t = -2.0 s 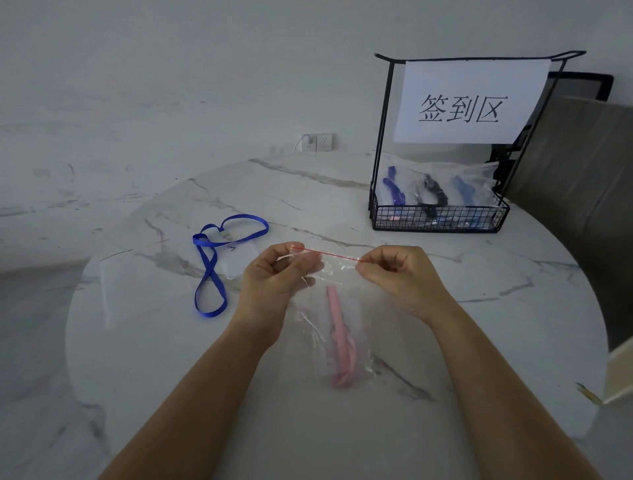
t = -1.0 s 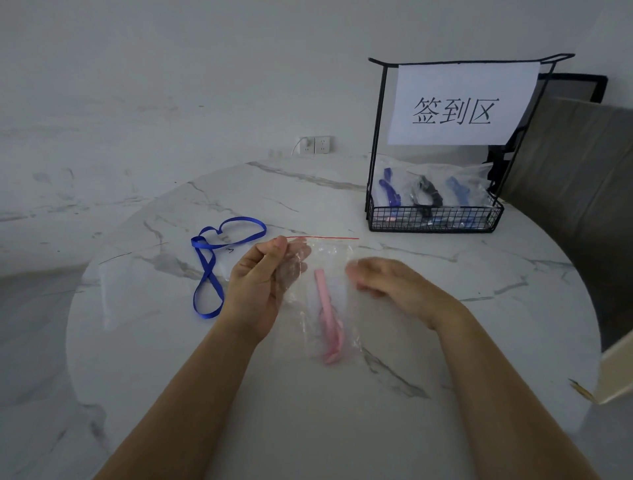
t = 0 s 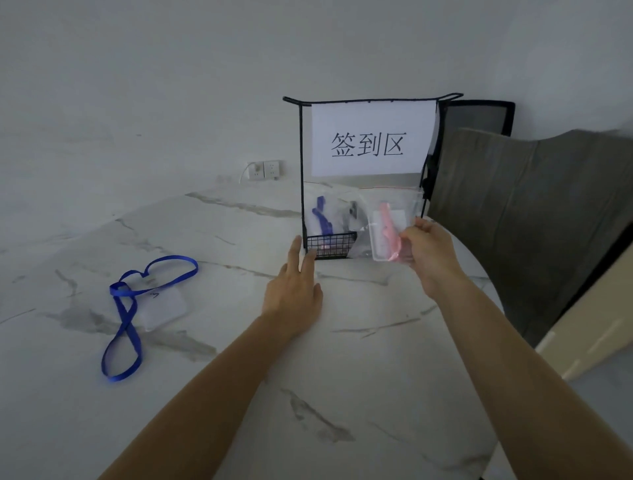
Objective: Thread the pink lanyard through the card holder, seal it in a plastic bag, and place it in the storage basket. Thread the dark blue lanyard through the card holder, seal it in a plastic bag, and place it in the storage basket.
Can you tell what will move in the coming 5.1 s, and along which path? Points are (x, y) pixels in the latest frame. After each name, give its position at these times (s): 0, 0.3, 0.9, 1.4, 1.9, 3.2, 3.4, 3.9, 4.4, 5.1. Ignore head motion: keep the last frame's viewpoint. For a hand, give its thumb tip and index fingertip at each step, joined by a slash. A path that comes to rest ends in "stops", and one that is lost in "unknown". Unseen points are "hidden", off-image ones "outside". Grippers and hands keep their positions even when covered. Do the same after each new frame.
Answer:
zip bag with pink lanyard badge: (387, 228) (402, 197) (390, 209) (389, 214) stops
card holder with dark blue lanyard: (148, 307) (148, 307) (148, 307) (148, 307) (152, 287) (221, 309) (220, 309) (220, 312) (212, 298) (190, 296)
left hand: (319, 282)/(311, 246) (325, 272)/(317, 234) (320, 269)/(311, 238) (292, 284)/(285, 294) (168, 323)/(160, 298) (219, 335)/(210, 294) (214, 333)/(207, 293) (202, 326)/(208, 294) (187, 313)/(208, 293) (172, 300)/(188, 293)
right hand: (400, 236)/(405, 222) (412, 204)/(420, 183) (395, 217)/(396, 222) (372, 246)/(371, 246) (282, 306)/(282, 307) (308, 274)/(307, 282) (310, 292)/(317, 258) (287, 297)/(284, 306) (279, 298)/(286, 315) (217, 347)/(216, 364)

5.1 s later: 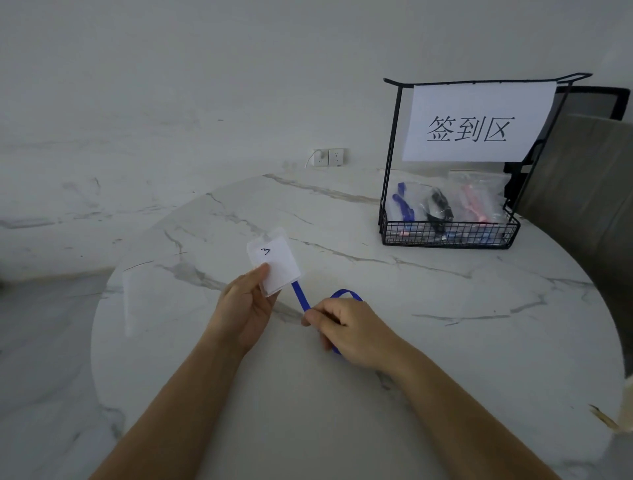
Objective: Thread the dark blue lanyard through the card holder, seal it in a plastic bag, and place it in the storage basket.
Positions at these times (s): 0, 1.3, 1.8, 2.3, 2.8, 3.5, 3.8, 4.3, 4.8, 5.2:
card holder with dark blue lanyard: (278, 265) (341, 320) (290, 269) (292, 281) (321, 299) (319, 299) (321, 301) (316, 302) (330, 300) (345, 300)
left hand: (267, 266)/(280, 261) (324, 309)/(338, 300) (279, 269)/(276, 267) (289, 284)/(277, 284) (297, 274)/(317, 278) (297, 277)/(310, 295) (301, 278)/(312, 294) (289, 276)/(291, 303) (299, 278)/(310, 274) (242, 283)/(203, 267)
right hand: (308, 312)/(305, 327) (399, 235)/(386, 259) (322, 299)/(313, 310) (321, 296)/(312, 289) (332, 287)/(329, 272) (331, 303)/(326, 299) (323, 310)/(333, 321) (331, 289)/(321, 287) (331, 287)/(335, 271) (345, 283)/(351, 266)

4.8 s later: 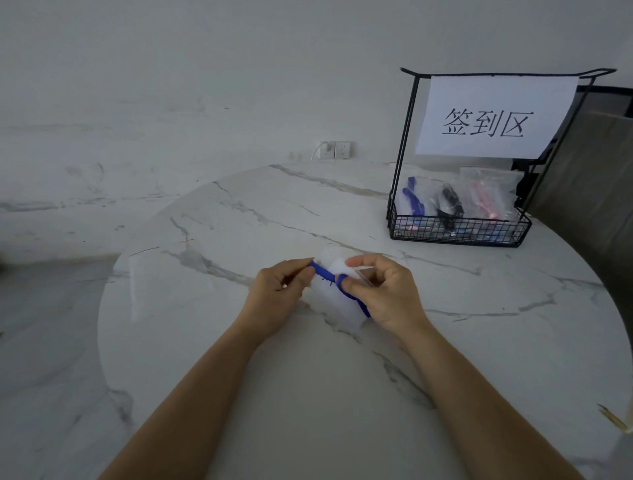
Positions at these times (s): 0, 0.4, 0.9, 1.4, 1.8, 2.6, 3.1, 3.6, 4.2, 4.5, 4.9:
card holder with dark blue lanyard: (341, 291) (355, 292) (369, 287) (365, 290) (349, 299) (356, 298) (356, 298) (353, 296) (352, 301) (333, 276) (345, 261)
clear zip bag with red seal: (171, 284) (174, 280) (277, 271) (287, 264) (292, 254) (323, 276) (325, 275) (306, 268) (292, 265) (288, 260) (295, 247)
left hand: (309, 268)/(320, 264) (250, 271)/(210, 254) (268, 274)/(267, 267) (295, 285)/(295, 290) (297, 265)/(300, 270) (309, 266)/(314, 271) (316, 266)/(306, 261) (284, 256)/(284, 257) (268, 256)/(271, 256) (270, 261)/(274, 261) (300, 270)/(303, 273)
right hand: (341, 278)/(346, 262) (355, 275)/(361, 257) (376, 270)/(387, 254) (369, 274)/(361, 272) (342, 299)/(343, 279) (345, 275)/(342, 280) (345, 274)/(344, 284) (355, 282)/(356, 253) (350, 290)/(356, 268) (346, 267)/(362, 255) (363, 258)/(365, 263)

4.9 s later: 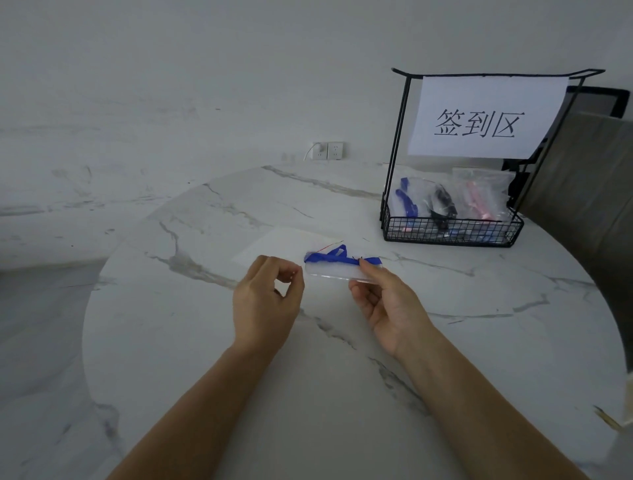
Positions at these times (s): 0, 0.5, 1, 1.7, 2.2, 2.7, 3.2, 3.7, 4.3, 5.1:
card holder with dark blue lanyard: (338, 265) (335, 270) (330, 287) (293, 325) (318, 308) (329, 321) (336, 335) (335, 336) (349, 360) (351, 366)
clear zip bag with red seal: (287, 252) (290, 285) (280, 318) (286, 330) (312, 303) (329, 307) (338, 321) (338, 322) (351, 349) (353, 353)
left hand: (293, 275)/(296, 278) (294, 258)/(294, 243) (296, 264)/(291, 246) (297, 267)/(302, 271) (286, 251)/(295, 248) (289, 251)/(298, 249) (303, 261)/(310, 262) (300, 258)/(309, 260) (329, 280)/(335, 282) (329, 282)/(337, 285)
right hand: (357, 262)/(358, 266) (357, 265)/(354, 268) (351, 265)/(351, 267) (327, 286)/(328, 303) (351, 256)/(357, 237) (343, 268)/(338, 262) (350, 254)/(347, 259) (347, 260)/(345, 262) (346, 283)/(341, 280) (347, 288)/(344, 291)

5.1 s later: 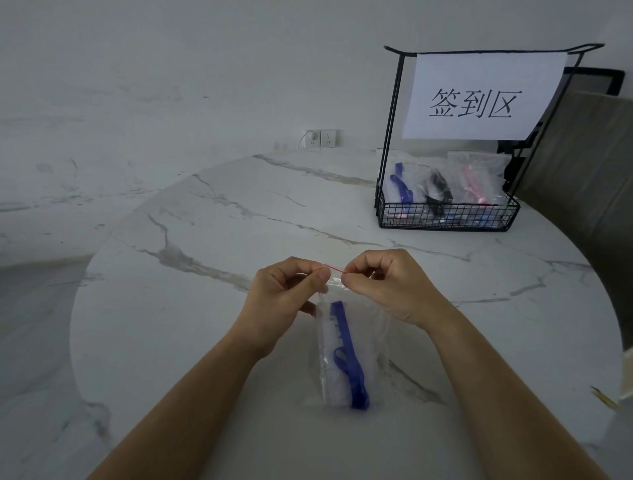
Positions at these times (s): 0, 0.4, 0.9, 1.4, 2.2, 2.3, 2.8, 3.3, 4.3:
card holder with dark blue lanyard: (347, 356) (344, 357) (338, 354) (328, 344) (323, 331) (326, 330) (370, 254) (459, 197) (460, 175)
clear zip bag with red seal: (349, 343) (346, 343) (339, 339) (329, 329) (326, 317) (330, 315) (378, 236) (469, 194) (473, 173)
left hand: (323, 271)/(331, 275) (317, 269)/(324, 275) (316, 270)/(321, 270) (302, 261)/(307, 264) (294, 254)/(299, 255) (297, 252)/(303, 252) (353, 187)/(356, 189) (359, 247)/(354, 251) (352, 249)/(353, 255)
right hand: (342, 277)/(338, 280) (343, 278)/(340, 282) (345, 278)/(342, 282) (353, 269)/(352, 275) (358, 258)/(360, 256) (365, 253)/(367, 254) (379, 264)/(369, 250) (473, 192)/(483, 191) (447, 186)/(453, 180)

